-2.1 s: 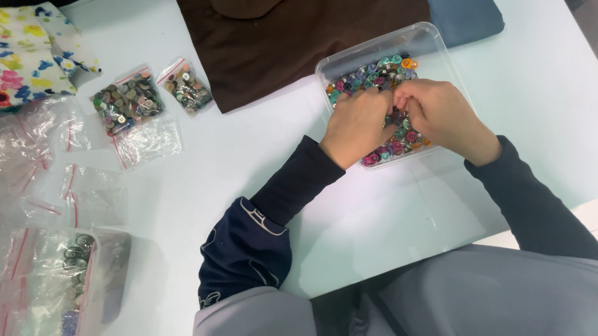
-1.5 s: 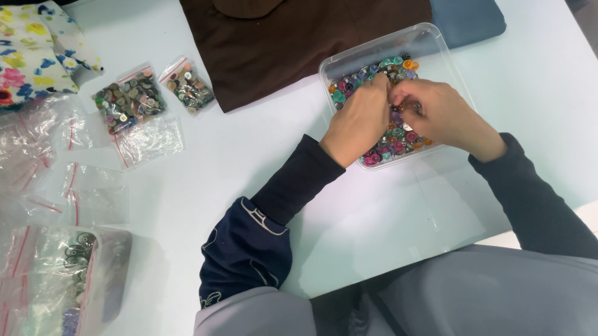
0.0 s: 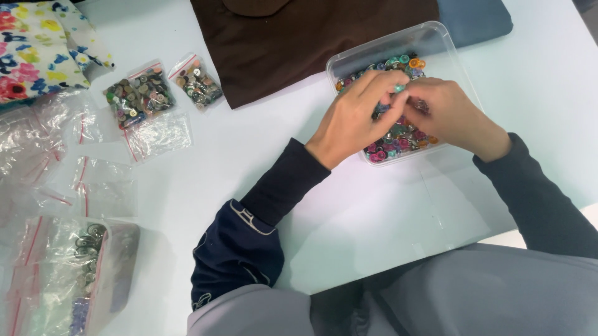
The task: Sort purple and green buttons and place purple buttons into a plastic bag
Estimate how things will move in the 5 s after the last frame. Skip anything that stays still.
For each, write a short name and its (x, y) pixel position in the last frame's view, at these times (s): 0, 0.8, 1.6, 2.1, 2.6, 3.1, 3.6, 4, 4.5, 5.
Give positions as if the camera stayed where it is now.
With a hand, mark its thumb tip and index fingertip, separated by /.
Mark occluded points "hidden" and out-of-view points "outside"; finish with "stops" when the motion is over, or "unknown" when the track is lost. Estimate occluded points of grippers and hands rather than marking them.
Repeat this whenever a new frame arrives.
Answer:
translucent green button: (399, 89) (271, 133) (283, 133) stops
translucent green button: hidden (298, 160) (302, 124) stops
left hand: (403, 94)/(406, 82) (274, 135)/(271, 129) (283, 139)/(282, 129) (283, 137)/(281, 128) (285, 137)/(278, 117) (340, 124)/(330, 107) (375, 129)/(371, 91) (359, 112)/(363, 110) (363, 98)/(369, 97) (368, 105)/(375, 85)
right hand: (406, 106)/(401, 111) (295, 167)/(288, 151) (300, 131)/(291, 119) (301, 129)/(297, 121) (300, 131)/(290, 109) (335, 165)/(321, 168) (382, 123)/(372, 74) (386, 105)/(377, 91) (398, 92)/(389, 85) (393, 103)/(385, 94)

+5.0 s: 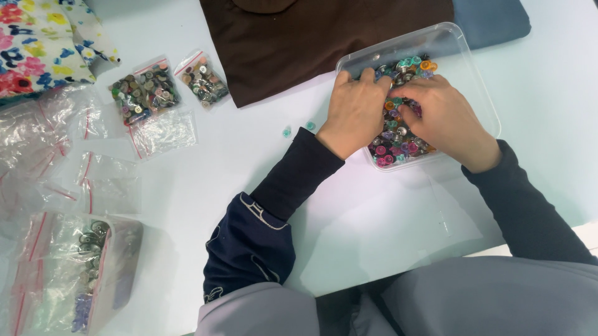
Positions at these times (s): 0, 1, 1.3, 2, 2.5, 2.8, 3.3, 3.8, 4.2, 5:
translucent green button: hidden hidden hidden (375, 77) (248, 128) (232, 143) (236, 149) stops
translucent green button: hidden hidden hidden (407, 75) (282, 152) (264, 138) stops
left hand: (374, 109)/(383, 88) (388, 110)/(384, 94) (388, 103)/(388, 92) (374, 87)/(378, 74) (252, 131)/(250, 122) (236, 147)/(231, 139) (241, 153)/(238, 145) (242, 153)/(238, 143) (242, 153)/(239, 140) (385, 139)/(375, 128)
right hand: (400, 107)/(393, 98) (398, 102)/(398, 93) (401, 98)/(398, 87) (406, 83)/(413, 72) (286, 157)/(278, 147) (267, 142)/(261, 137) (259, 143)/(260, 137) (261, 144)/(262, 133) (262, 146)/(259, 126) (385, 115)/(374, 89)

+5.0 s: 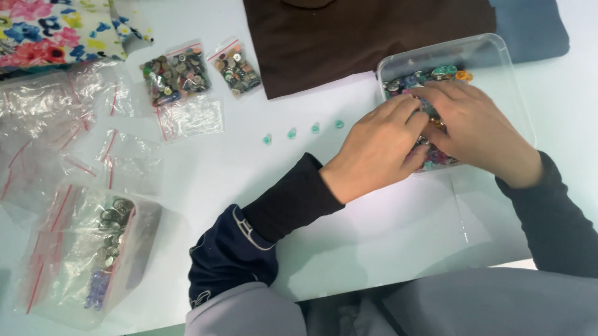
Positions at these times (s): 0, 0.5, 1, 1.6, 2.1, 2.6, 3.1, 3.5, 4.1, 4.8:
translucent green button: hidden hidden hidden hidden (432, 92) (347, 180) (350, 135) (349, 131) (345, 131) (340, 132)
left hand: (420, 145)/(412, 133) (397, 124)/(401, 129) (398, 105)/(397, 115) (403, 102)/(402, 111) (384, 102)/(406, 82) (313, 149)/(316, 140) (318, 149)/(312, 138) (318, 149)/(311, 137) (382, 117)/(379, 98) (417, 133)/(411, 95)
right hand: (420, 121)/(410, 94) (416, 130)/(411, 112) (442, 103)/(434, 102) (425, 119)/(423, 113) (439, 95)/(438, 88) (341, 183)/(338, 175) (342, 137)/(340, 133) (340, 135)/(339, 128) (413, 135)/(412, 104) (432, 134)/(431, 91)

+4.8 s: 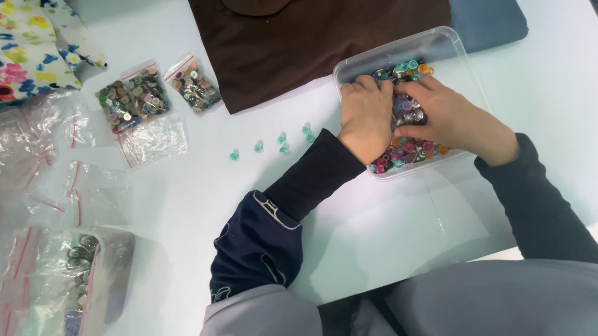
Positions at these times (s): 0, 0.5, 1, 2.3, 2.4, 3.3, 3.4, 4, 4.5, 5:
translucent green button: hidden hidden hidden hidden hidden (237, 180) (240, 179) hidden hidden (234, 164)
translucent green button: hidden hidden hidden hidden hidden (266, 174) (258, 169) (257, 159) (258, 154) (258, 154)
left hand: (388, 132)/(377, 95) (408, 134)/(404, 75) (372, 124)/(395, 92) (377, 102)/(384, 108) (389, 95)/(392, 102) (238, 183)/(235, 176) (240, 183)/(236, 177) (231, 176)/(233, 166) (228, 181)/(227, 171) (379, 138)/(393, 140)
right hand: (399, 135)/(395, 91) (408, 102)/(412, 65) (404, 122)/(402, 88) (398, 124)/(397, 116) (405, 109)/(412, 112) (265, 182)/(259, 172) (252, 176)/(253, 166) (246, 166)/(257, 154) (290, 178)/(280, 150) (422, 116)/(398, 109)

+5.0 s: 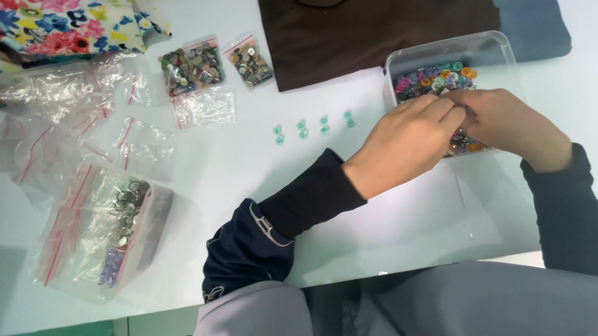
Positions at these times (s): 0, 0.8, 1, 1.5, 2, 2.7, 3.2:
translucent green button: hidden hidden hidden hidden hidden (288, 153) (263, 139)
left hand: (432, 124)/(447, 125) (428, 131)/(423, 118) (424, 122)/(421, 119) (424, 116)/(426, 120) (434, 98)/(436, 98) (260, 142)/(256, 138) (260, 147)/(256, 138)
right hand: (468, 114)/(444, 107) (441, 119)/(442, 116) (447, 115)/(446, 112) (463, 112)/(456, 105) (467, 98)/(458, 86) (293, 155)/(287, 149) (264, 138)/(261, 133)

